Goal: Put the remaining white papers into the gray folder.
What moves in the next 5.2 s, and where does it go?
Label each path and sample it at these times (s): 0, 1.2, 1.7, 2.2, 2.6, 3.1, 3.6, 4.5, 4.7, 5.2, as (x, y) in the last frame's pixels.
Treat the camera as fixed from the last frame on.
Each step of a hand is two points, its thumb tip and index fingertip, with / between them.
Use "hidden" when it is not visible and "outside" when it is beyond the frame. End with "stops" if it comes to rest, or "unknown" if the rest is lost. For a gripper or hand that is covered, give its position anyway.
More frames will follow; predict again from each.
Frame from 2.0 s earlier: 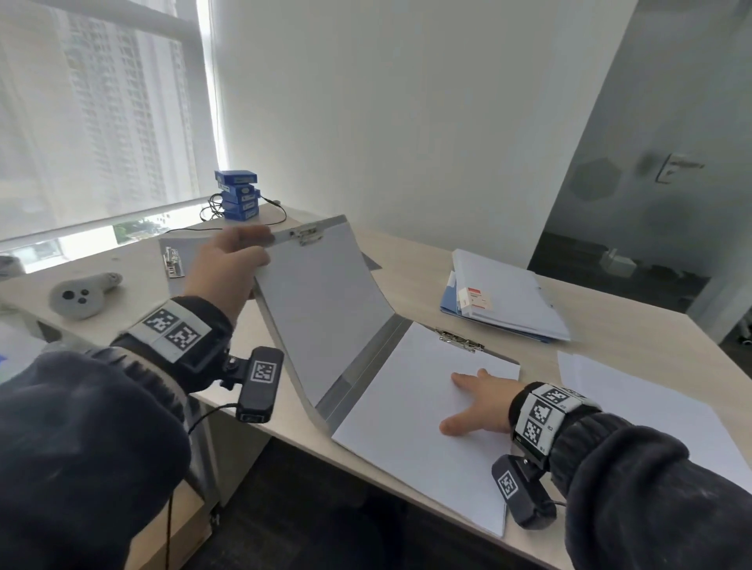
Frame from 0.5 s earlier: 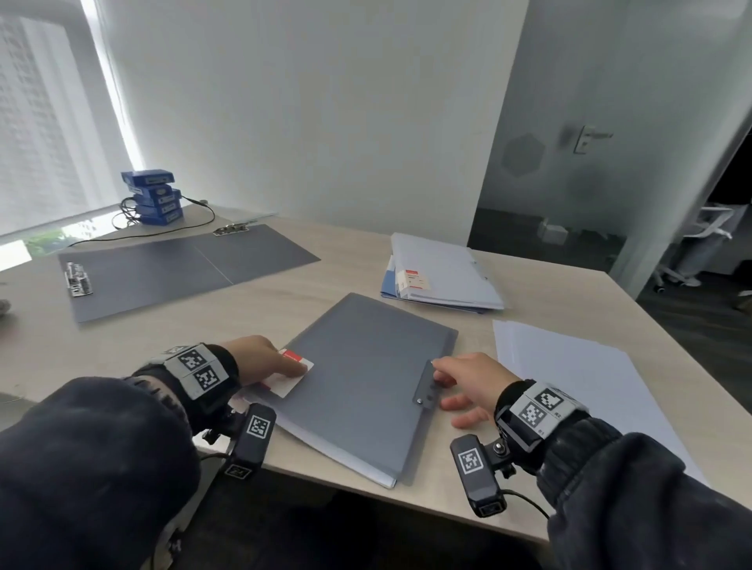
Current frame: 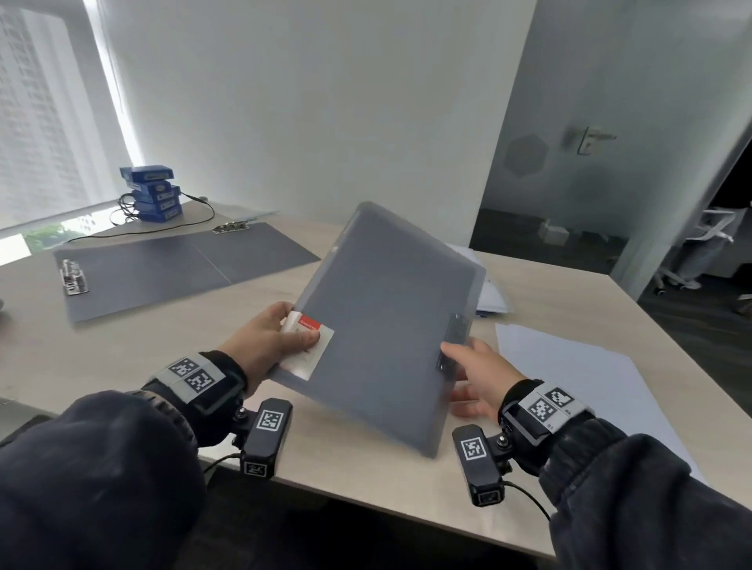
gray folder with label: (382, 327) (438, 250) (479, 261) stops
stack of white papers: (593, 382) (593, 382) (593, 382) (593, 382) (602, 411) (599, 408) (594, 410) (631, 285) (600, 325) (624, 331)
left hand: (323, 344)/(311, 324) (417, 294)/(408, 273) (420, 313)/(404, 288) (530, 399)/(524, 372) (527, 402)/(512, 360) (524, 398)/(512, 362) (525, 400)/(513, 365) (514, 313)/(515, 295) (510, 310)/(514, 280) (530, 307)/(527, 269)
right hand: (441, 347)/(448, 345) (496, 307)/(496, 304) (576, 340)/(570, 338) (661, 413)/(659, 415) (666, 406)/(658, 407) (655, 400)/(646, 401) (637, 412)/(627, 403) (644, 348)/(645, 322) (628, 343)/(627, 318) (658, 324)/(641, 309)

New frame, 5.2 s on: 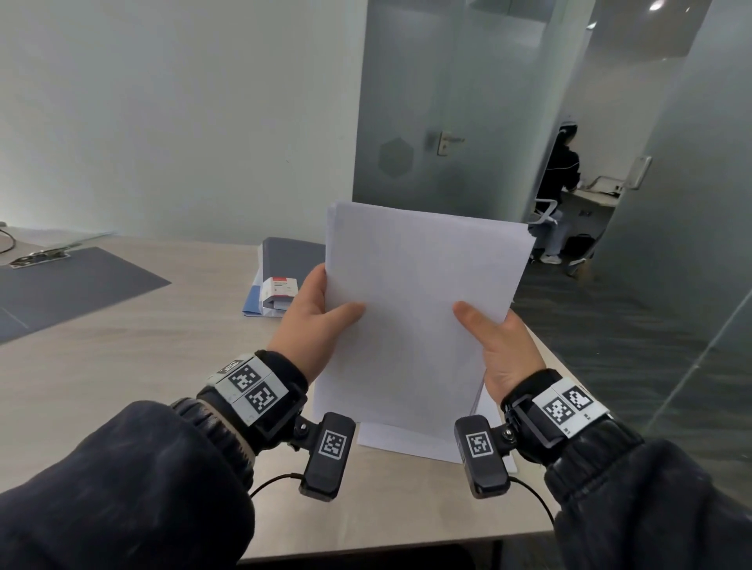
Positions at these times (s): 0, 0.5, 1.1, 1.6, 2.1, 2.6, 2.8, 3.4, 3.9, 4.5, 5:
gray folder with metal clips: (65, 289) (65, 289) (65, 289) (65, 289) (65, 289) (65, 289) outside outside outside (153, 351) (193, 390)
stack of white papers: (414, 320) (420, 310) (418, 333) (316, 308) (221, 319) (202, 308) (206, 305) (222, 313) (258, 302) (279, 241) (296, 320)
left hand: (358, 306)/(355, 269) (365, 309)/(362, 288) (373, 372)/(371, 351) (272, 342)/(277, 346) (70, 349)/(85, 355) outside outside outside outside (196, 391)/(225, 388) (153, 377)/(169, 381)
right hand: (458, 305)/(453, 292) (460, 320)/(449, 305) (440, 374)/(437, 348) (363, 357)/(359, 358) (247, 346)/(244, 353) (210, 334)/(206, 345) (212, 332)/(209, 340) (231, 347)/(228, 354) (267, 342)/(267, 352) (305, 306)/(302, 309) (315, 346)/(311, 352)

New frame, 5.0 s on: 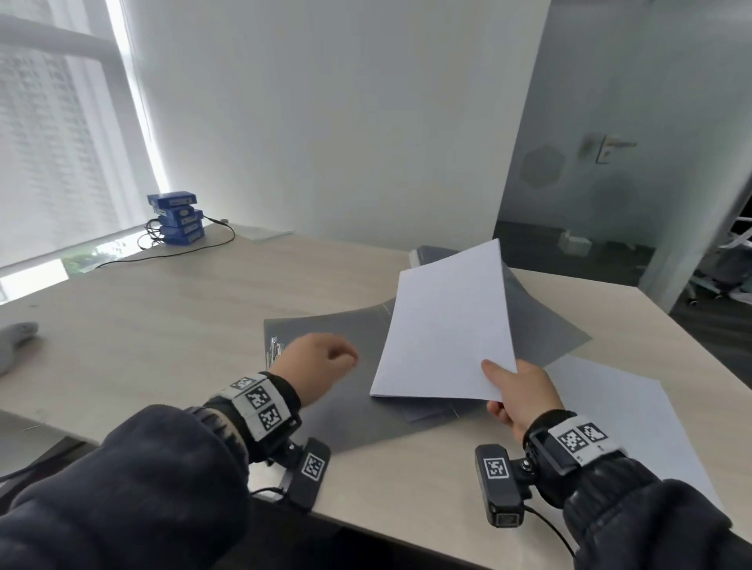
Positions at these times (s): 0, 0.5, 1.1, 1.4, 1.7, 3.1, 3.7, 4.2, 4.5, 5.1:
gray folder with metal clips: (376, 376) (451, 339) (423, 350) (414, 343) (407, 348) (403, 346) (401, 348) stops
stack of white papers: (447, 327) (363, 324) (334, 365) (337, 376) (335, 380) (333, 385) (332, 387) (331, 391) stops
left hand: (347, 358)/(359, 364) (260, 354)/(266, 342) (251, 357)/(269, 340) (255, 352)/(268, 338) (254, 357)/(267, 340) (249, 358)/(264, 338) (254, 357)/(263, 360) (255, 375)/(269, 371) (264, 391)/(263, 360) (260, 406)/(248, 363)
right hand: (486, 358)/(480, 363) (409, 351)/(406, 356) (384, 379)/(382, 383) (388, 378)/(382, 364) (393, 378)/(380, 370) (400, 387)/(376, 365) (395, 379)/(377, 368) (397, 384)/(376, 370) stops

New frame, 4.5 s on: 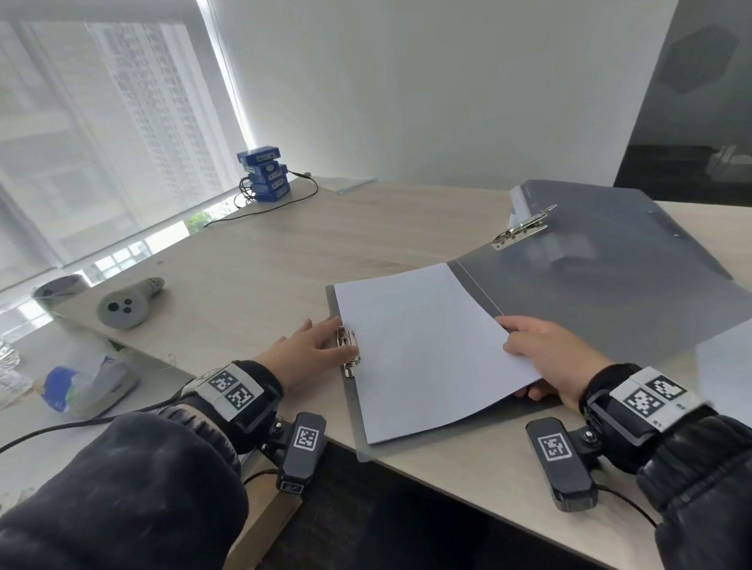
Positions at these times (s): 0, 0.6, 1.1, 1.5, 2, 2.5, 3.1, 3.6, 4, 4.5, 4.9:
gray folder with metal clips: (499, 303) (500, 304) (515, 309) (515, 309) (515, 309) (515, 309) (515, 309) (515, 309) (510, 294) (506, 428) (527, 409)
stack of white papers: (425, 350) (421, 354) (434, 324) stops
stack of white papers: (727, 367) (727, 367) (727, 367) (727, 367) outside outside hidden outside outside outside (734, 330)
left hand: (358, 346)/(353, 314) (354, 361)/(339, 316) (443, 354)/(450, 325) (748, 443)/(729, 406) outside outside outside outside (635, 384)/(617, 332) (524, 391)/(550, 407) (582, 374)/(554, 341)
right hand: (506, 346)/(477, 329) (510, 346)/(481, 326) (544, 347)/(528, 343) outside outside outside outside outside outside outside (751, 336)/(741, 337)

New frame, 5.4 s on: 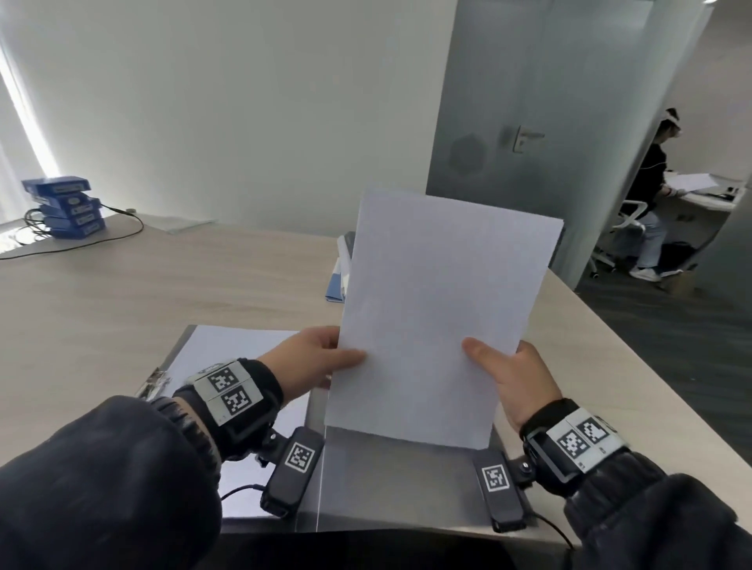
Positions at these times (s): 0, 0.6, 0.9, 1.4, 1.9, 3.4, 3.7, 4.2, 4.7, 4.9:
stack of white papers: (432, 320) (431, 326) (424, 426) (413, 441) (410, 430) (407, 420) (411, 423) (408, 414) stops
left hand: (364, 354)/(370, 346) (388, 330)/(390, 332) (376, 388)/(376, 396) (349, 389)/(346, 392) (347, 367)/(346, 364) (362, 353)/(354, 341) (370, 353)/(364, 334) (373, 394)/(370, 347) stops
right hand: (466, 339)/(462, 338) (485, 330)/(473, 324) (480, 380)/(474, 381) (468, 390)/(464, 390) (463, 373)/(458, 357) (456, 352)/(449, 350) (453, 338)/(447, 343) (440, 339)/(437, 345) (423, 313)/(420, 296) (403, 325)/(390, 305)

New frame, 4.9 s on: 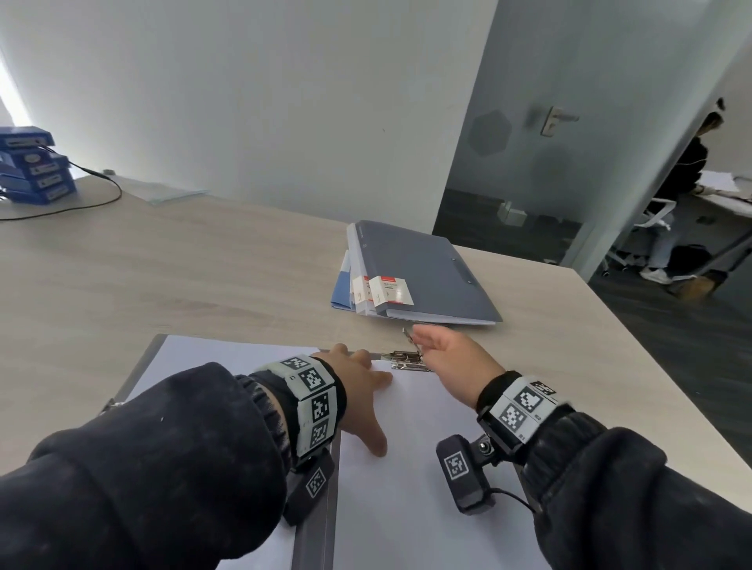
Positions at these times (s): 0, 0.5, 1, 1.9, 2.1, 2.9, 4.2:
gray folder with metal clips: (327, 461) (327, 461) (327, 461) (327, 461) (324, 464) (328, 471) (427, 442)
stack of white papers: (217, 355) (217, 355) (217, 355) (217, 355) (229, 439) (265, 385) hidden
left hand: (387, 450)/(391, 375) (387, 448)/(392, 376) (386, 447)/(391, 375) (233, 402)/(217, 381) (170, 419)/(155, 427) (351, 175)/(350, 172) (383, 418)/(359, 390)
right hand: (429, 357)/(412, 327) (419, 375)/(385, 344) (413, 380)/(383, 345) (500, 408)/(497, 391) (496, 414)/(495, 411) (501, 420)/(495, 420) (522, 468)/(523, 491)

